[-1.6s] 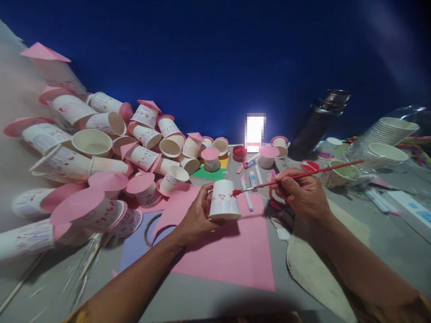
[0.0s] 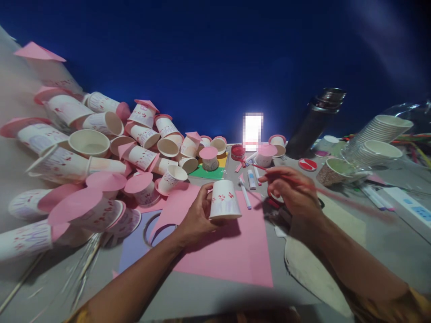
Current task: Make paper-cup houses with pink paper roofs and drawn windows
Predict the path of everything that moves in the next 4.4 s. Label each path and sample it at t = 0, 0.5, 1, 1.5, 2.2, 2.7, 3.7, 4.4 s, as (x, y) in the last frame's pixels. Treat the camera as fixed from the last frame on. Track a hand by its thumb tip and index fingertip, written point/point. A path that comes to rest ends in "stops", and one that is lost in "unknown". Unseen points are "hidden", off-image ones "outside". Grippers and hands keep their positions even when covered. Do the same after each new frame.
white paper cup with drawn window and red flowers: (225, 200) (235, 202) (232, 198) (223, 196) (225, 198) stops
long red paintbrush: (317, 190) (264, 213) (282, 212) (303, 175) (301, 174) stops
left hand: (231, 224)/(218, 188) (233, 228)/(223, 182) (222, 217)/(225, 185) (217, 215)/(217, 184) (220, 216)/(218, 185) stops
right hand: (270, 183)/(266, 173) (243, 219)/(240, 185) (261, 194)/(253, 180) (281, 177)/(272, 180) (277, 177)/(270, 181) (277, 176)/(270, 181) (280, 175)/(271, 179) (276, 177)/(268, 183)

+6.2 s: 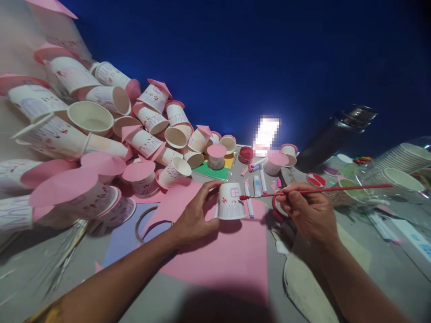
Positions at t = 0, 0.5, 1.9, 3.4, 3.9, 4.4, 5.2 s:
long red paintbrush: (315, 191) (317, 192) (327, 196) (334, 197) (330, 190) (329, 194) (335, 195)
right hand: (287, 191)/(285, 192) (286, 193)/(283, 193) (285, 197)/(283, 197) (288, 196)/(284, 197) (300, 190)/(294, 191) (287, 195)/(281, 197) (290, 195)/(285, 196)

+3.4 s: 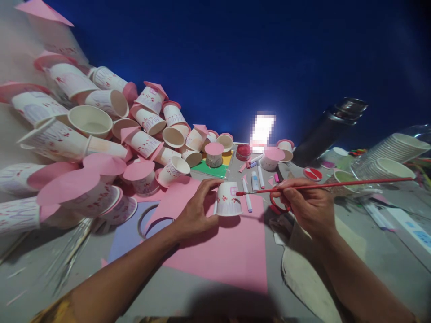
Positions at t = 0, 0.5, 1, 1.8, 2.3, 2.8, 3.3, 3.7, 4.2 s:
white paper cup with drawn window and red flowers: (228, 199) (230, 197) (228, 196) (228, 197) (224, 192) (220, 185) (219, 184) (218, 182) (208, 177)
long red paintbrush: (324, 186) (327, 181) (331, 184) (326, 183) (331, 173) (323, 167) (312, 167) (313, 164) hidden
left hand: (221, 216)/(225, 185) (226, 218)/(225, 184) (226, 216)/(224, 184) (224, 216)/(222, 183) (221, 211)/(218, 179) (217, 201)/(210, 172) (218, 202)/(209, 173) (215, 200)/(210, 173) (193, 177)/(215, 185)
right hand: (282, 187)/(279, 189) (292, 181)/(288, 183) (280, 187)/(276, 190) (283, 186)/(279, 188) (295, 178)/(289, 180) (294, 173)/(288, 175) (293, 174)/(288, 177) (295, 172)/(289, 172) unknown

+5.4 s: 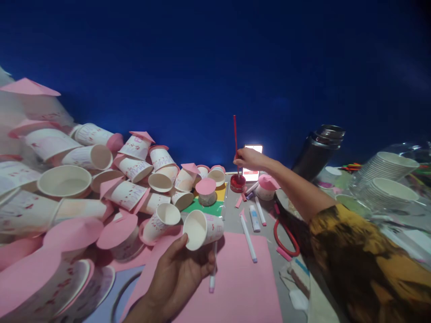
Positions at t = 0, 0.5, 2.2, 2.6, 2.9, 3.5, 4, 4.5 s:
white paper cup with drawn window and red flowers: (203, 230) (215, 231) (221, 230) (235, 225) (245, 221) stops
long red paintbrush: (236, 150) (210, 164) stops
large pink paper sheet: (212, 285) (212, 285) (212, 285) (212, 285) (217, 305) outside outside outside
white marker with purple end: (249, 238) (249, 238) (249, 225) (281, 217) (284, 223) (276, 238) (258, 243) (241, 273)
white marker with pink end: (213, 269) (213, 269) (213, 269) (213, 269) (213, 269) (213, 269) (213, 269) (243, 321)
left hand: (192, 235)/(206, 232) (212, 254)/(203, 224) (218, 246)/(215, 214) unknown
right hand: (235, 163)/(236, 166) (259, 208)/(258, 207) (258, 241)/(251, 230) (277, 232)/(274, 232) (274, 237)/(272, 232) (264, 267)/(266, 263) (260, 261)/(271, 267) (252, 289)/(255, 281)

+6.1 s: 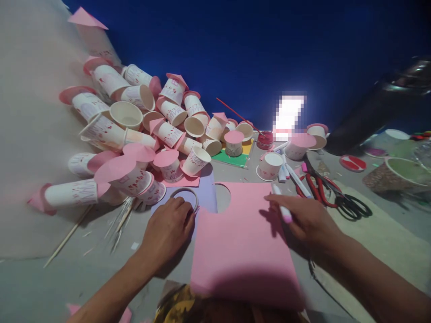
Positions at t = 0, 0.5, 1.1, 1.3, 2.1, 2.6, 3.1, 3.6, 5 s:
white marker with pink end: (281, 203) (283, 201) (271, 194) (269, 194) (268, 195) (291, 185) (235, 171) (240, 171) (255, 230)
metal bangle ring: (184, 202) (251, 199) (251, 197) (247, 195) (246, 197) stops
left hand: (191, 212)/(187, 219) (251, 218)/(247, 226) (246, 224)/(253, 227) (243, 226)/(251, 225) (244, 237)/(255, 225) (249, 242)/(253, 237) (261, 248)/(252, 229) (259, 246)/(252, 229) (242, 225)/(256, 197)
right hand: (278, 211)/(264, 202) (279, 209)/(269, 201) (280, 217)/(266, 203) (283, 219)/(266, 204) (286, 219)/(266, 205) (288, 184)/(285, 184) (229, 164)/(242, 174) (234, 165)/(245, 172) (259, 238)/(253, 233)

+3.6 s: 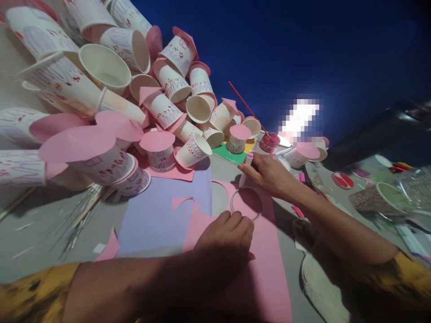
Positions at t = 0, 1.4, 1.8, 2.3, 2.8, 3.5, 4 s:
white marker with pink end: (245, 171) (272, 254) (316, 231) (277, 192) (232, 203) (286, 182) (303, 208)
metal bangle ring: (246, 204) (249, 205) (247, 204) (248, 205) (247, 204) (246, 203) (169, 198)
left hand: (251, 254)/(246, 235) (239, 231)/(263, 206) (245, 240)/(256, 222) (248, 257)/(245, 222) (249, 264)/(238, 252) (249, 234)/(242, 219) (166, 219)/(165, 221)
right hand: (239, 164)/(250, 173) (261, 252)/(256, 246) (306, 228)/(299, 232) (269, 186)/(268, 193) (227, 211)/(237, 213) (280, 177)/(280, 186) (298, 217)/(293, 201)

